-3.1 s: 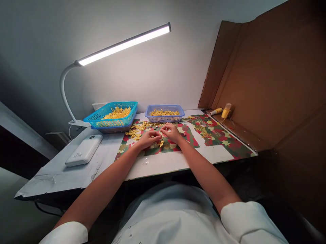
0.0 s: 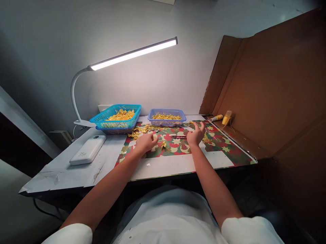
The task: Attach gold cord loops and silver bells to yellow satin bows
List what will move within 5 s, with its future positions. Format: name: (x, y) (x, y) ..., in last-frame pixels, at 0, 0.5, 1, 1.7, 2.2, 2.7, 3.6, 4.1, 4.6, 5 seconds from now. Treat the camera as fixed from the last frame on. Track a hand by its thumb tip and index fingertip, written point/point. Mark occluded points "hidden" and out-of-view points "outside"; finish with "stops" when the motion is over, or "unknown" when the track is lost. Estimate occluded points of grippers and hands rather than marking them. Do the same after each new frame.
yellow satin bow with gold cord and bell: (164, 145) (163, 136) (164, 136) (165, 140) (166, 140) (165, 139) (165, 137) (164, 136) stops
right hand: (187, 129)/(185, 124) (164, 137)/(163, 138) (166, 137)/(168, 137) (166, 139)/(168, 143) (167, 139)/(169, 144) (167, 139)/(169, 144) (165, 136)/(167, 141) (168, 139)/(167, 139) (165, 137)/(164, 137) (165, 137)/(166, 139)

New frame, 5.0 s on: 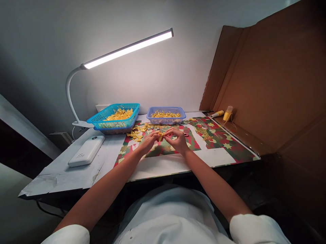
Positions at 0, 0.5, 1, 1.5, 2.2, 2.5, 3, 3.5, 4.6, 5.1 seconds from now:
yellow satin bow with gold cord and bell: (161, 136) (163, 135) (163, 136) (165, 133) (162, 99) (161, 101) (161, 107) (162, 111) (161, 113) (161, 114)
left hand: (164, 136)/(165, 132) (164, 137)/(164, 133) (165, 138)/(166, 134) (163, 135)/(162, 140) (159, 103)/(161, 105) (159, 104)/(160, 106) (159, 108)/(160, 111) (160, 110)/(159, 117) (160, 114)/(160, 118) (160, 114)/(161, 119)
right hand: (164, 136)/(165, 138) (166, 136)/(166, 135) (165, 135)/(166, 136) (167, 135)/(168, 135) (163, 99)/(162, 98) (163, 100)/(164, 101) (163, 106)/(163, 107) (164, 108)/(166, 110) (164, 113)/(165, 110) (163, 111)/(164, 111)

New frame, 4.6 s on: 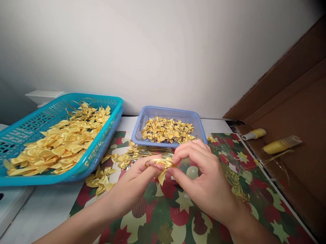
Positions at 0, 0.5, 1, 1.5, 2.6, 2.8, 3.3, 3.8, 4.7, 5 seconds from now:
yellow satin bow with gold cord and bell: (165, 167) (164, 166) (163, 165) (163, 164) (162, 162) (162, 162) (162, 162) (162, 160) (162, 161) (162, 162)
left hand: (162, 163)/(159, 177) (162, 161)/(162, 175) (163, 160)/(164, 174) (163, 161)/(153, 180) (163, 160)/(156, 178) (163, 160)/(152, 177) (161, 161)/(151, 176) (160, 158)/(155, 174) (163, 160)/(158, 175) (161, 159)/(161, 173)
right hand: (172, 166)/(176, 170) (171, 162)/(173, 169) (171, 160)/(171, 168) (172, 160)/(172, 168) (170, 160)/(170, 165) (170, 160)/(170, 164) (171, 158)/(169, 164) stops

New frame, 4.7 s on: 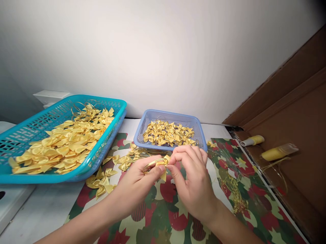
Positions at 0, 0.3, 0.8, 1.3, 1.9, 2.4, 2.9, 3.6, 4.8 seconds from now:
left hand: (165, 163)/(159, 178) (163, 162)/(162, 175) (162, 162)/(161, 177) (166, 169)/(156, 183) (162, 165)/(156, 181) (161, 162)/(154, 178) (156, 157)/(149, 176) (160, 157)/(149, 177) (152, 157)/(139, 171)
right hand: (172, 162)/(171, 168) (172, 163)/(170, 169) (176, 162)/(172, 161) (172, 170)/(176, 173) (173, 161)/(178, 174) (175, 162)/(176, 178) (179, 162)/(188, 180) (176, 164)/(182, 182) (183, 159)/(198, 170)

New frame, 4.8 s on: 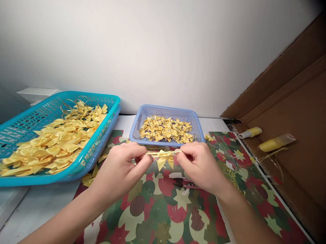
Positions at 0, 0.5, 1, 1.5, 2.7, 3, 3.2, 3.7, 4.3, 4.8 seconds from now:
yellow satin bow with gold cord and bell: (165, 159) (164, 162) (160, 159) (171, 172) (178, 180) (178, 180) (179, 177) (182, 190) (180, 182) (180, 178)
pink-handled thread snips: (186, 184) (186, 184) (186, 184) (188, 183) (195, 178) (194, 178) (212, 173) (242, 171) (212, 172) (192, 184)
left hand: (147, 153)/(133, 168) (159, 162)/(151, 174) (152, 157)/(143, 172) (170, 166)/(167, 164) (179, 177)/(178, 172) (179, 178)/(179, 173) (179, 176)/(179, 171) (179, 187)/(177, 185) (180, 178)/(181, 177) (180, 176)/(181, 168)
right hand: (180, 154)/(195, 165) (170, 153)/(178, 174) (177, 150)/(184, 169) (193, 187)/(197, 181) (198, 178)/(200, 182) (199, 174)/(201, 186) (204, 176)/(209, 181) (207, 163)/(226, 178) (192, 177)/(211, 181) (191, 187)/(204, 194)

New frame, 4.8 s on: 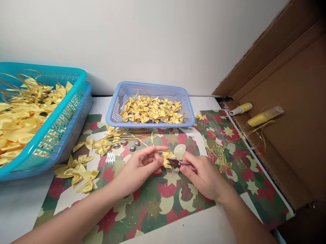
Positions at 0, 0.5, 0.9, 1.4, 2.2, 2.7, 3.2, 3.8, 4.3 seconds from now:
yellow satin bow with gold cord and bell: (167, 159) (167, 160) (168, 161) (167, 169) (174, 169) (166, 162) (167, 159) (166, 159) (165, 172)
pink-handled thread snips: (179, 163) (179, 163) (179, 163) (195, 167) (213, 152) (180, 162) (181, 162) (179, 163) (187, 164)
left hand: (167, 157)/(169, 149) (167, 159)/(170, 152) (167, 161)/(170, 155) (167, 168)/(163, 168) (169, 165)/(159, 167) (165, 157)/(167, 155) (165, 158)/(167, 155) (166, 160)/(169, 154) (163, 168)/(164, 170)
right hand: (179, 166)/(192, 171) (179, 166)/(194, 172) (179, 162)/(192, 173) (170, 167)/(189, 172) (182, 153)/(197, 159) (179, 166)/(188, 171) (178, 167)/(188, 173) (177, 166)/(187, 174) (171, 167)/(187, 171)

